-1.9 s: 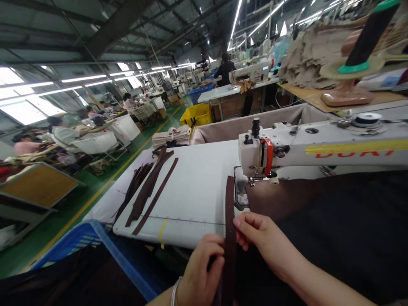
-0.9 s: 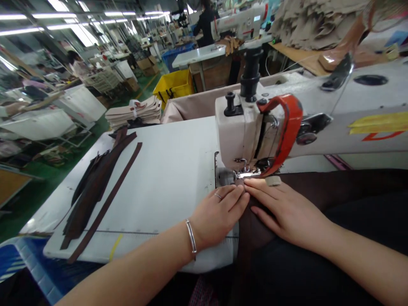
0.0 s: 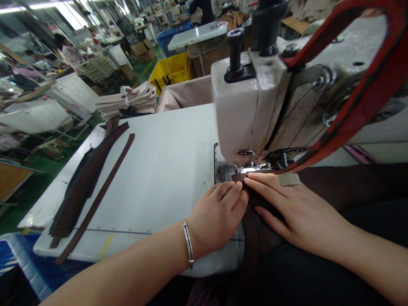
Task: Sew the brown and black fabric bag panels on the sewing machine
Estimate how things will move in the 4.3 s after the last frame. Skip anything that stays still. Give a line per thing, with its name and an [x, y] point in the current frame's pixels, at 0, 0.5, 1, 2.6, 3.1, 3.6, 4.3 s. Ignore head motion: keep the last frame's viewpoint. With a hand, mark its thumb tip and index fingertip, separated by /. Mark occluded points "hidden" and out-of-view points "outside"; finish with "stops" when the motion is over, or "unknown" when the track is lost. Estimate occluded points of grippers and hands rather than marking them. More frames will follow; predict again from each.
long brown fabric strip: [250, 248] [252, 244] [250, 239] [226, 253] [226, 253] [231, 247] [243, 234]
black and brown fabric bag panel: [331, 259] [330, 257] [322, 248] hidden hidden outside [400, 294]
right hand: [259, 207]/[247, 181] [256, 200]/[246, 173] [255, 197]/[245, 172] unknown

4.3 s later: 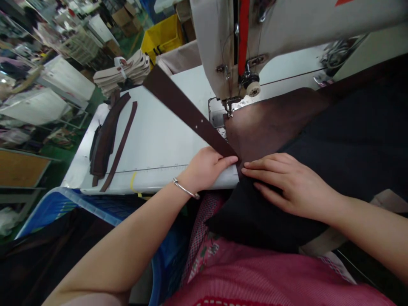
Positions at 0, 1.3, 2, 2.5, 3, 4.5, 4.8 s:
long brown fabric strip: [229, 153] [239, 180] [233, 167] [232, 171] [242, 175] stops
black and brown fabric bag panel: [319, 153] [310, 148] [296, 136] [314, 152] [320, 159] [319, 151] [317, 144]
left hand: [237, 159]/[232, 169] [235, 155]/[240, 144] [229, 136]/[235, 125] [231, 140]/[235, 124] [236, 146]/[238, 127] [236, 178]/[245, 170] [242, 168]/[244, 152]
right hand: [260, 186]/[243, 174] [259, 180]/[239, 169] [257, 155]/[237, 146] unknown

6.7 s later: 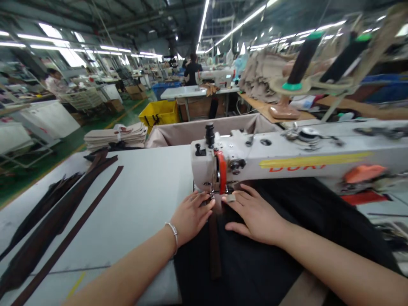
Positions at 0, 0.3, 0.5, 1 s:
long brown fabric strip: [214, 219] [214, 226] [216, 234] [207, 225]
black and brown fabric bag panel: [277, 242] [297, 242] [313, 256] [270, 252]
left hand: [210, 210]/[216, 201] [219, 235]/[226, 214] outside unknown
right hand: [229, 223]/[225, 204] [236, 271]/[250, 269] outside [332, 258]/[327, 230]

